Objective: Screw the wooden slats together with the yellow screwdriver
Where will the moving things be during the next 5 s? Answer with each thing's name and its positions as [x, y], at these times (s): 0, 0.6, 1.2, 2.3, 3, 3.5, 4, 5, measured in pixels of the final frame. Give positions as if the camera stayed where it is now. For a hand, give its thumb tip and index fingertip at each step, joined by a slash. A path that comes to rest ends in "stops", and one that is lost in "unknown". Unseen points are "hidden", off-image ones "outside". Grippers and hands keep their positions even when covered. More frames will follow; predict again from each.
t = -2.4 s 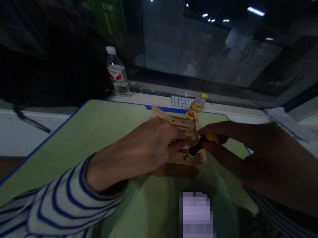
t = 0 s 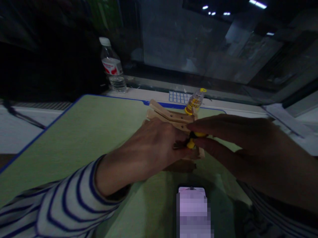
left hand: [194, 152]/[191, 150] [195, 150]/[192, 147] [193, 151]/[198, 149] [193, 150]/[200, 148] [197, 149]/[195, 147] [195, 149]/[200, 147] [196, 150]/[194, 151] [196, 151]/[196, 151]
right hand: [204, 141]/[193, 145] [200, 136]/[194, 138] [207, 138]/[198, 140] [205, 139]/[195, 139] [207, 139]/[189, 123] [205, 138]/[193, 134] [202, 137]/[192, 130] [202, 137]/[193, 132]

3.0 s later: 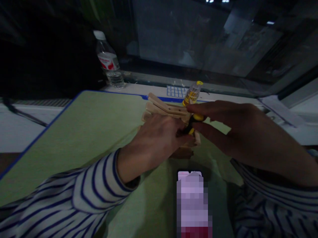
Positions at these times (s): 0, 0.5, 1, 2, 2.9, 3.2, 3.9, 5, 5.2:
left hand: [193, 137]/[191, 135] [191, 137]/[196, 135] [192, 137]/[190, 139] [192, 138]/[192, 138] [188, 138]/[195, 141] [191, 138]/[192, 138] [187, 137]/[195, 137] stops
right hand: [200, 125]/[184, 111] [199, 124]/[188, 122] [196, 123]/[188, 119] [196, 123]/[189, 120] [196, 125]/[188, 122] [196, 124]/[190, 121] [198, 126]/[191, 126] [198, 126]/[189, 127] [198, 124]/[190, 123]

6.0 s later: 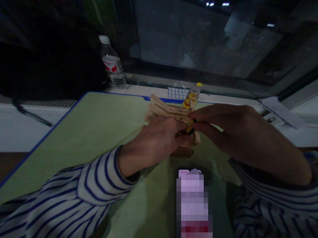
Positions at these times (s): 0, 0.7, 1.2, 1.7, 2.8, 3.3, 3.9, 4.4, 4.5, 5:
yellow and black screwdriver: [192, 125] [191, 123] [192, 124] [193, 124] [192, 123] [191, 123] [189, 123] [189, 119] stops
right hand: [198, 125]/[190, 127] [193, 124]/[186, 123] [196, 125]/[183, 120] [194, 125]/[188, 123] [196, 125]/[187, 122] [196, 127]/[183, 116] [198, 125]/[182, 121] [200, 122]/[184, 119] unknown

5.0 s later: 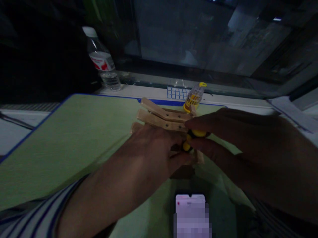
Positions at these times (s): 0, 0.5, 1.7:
left hand: [192, 155]/[189, 155] [195, 159]/[195, 156] [190, 158]/[200, 158]
right hand: [207, 143]/[191, 145] [206, 144]/[187, 146] [201, 150]/[190, 153]

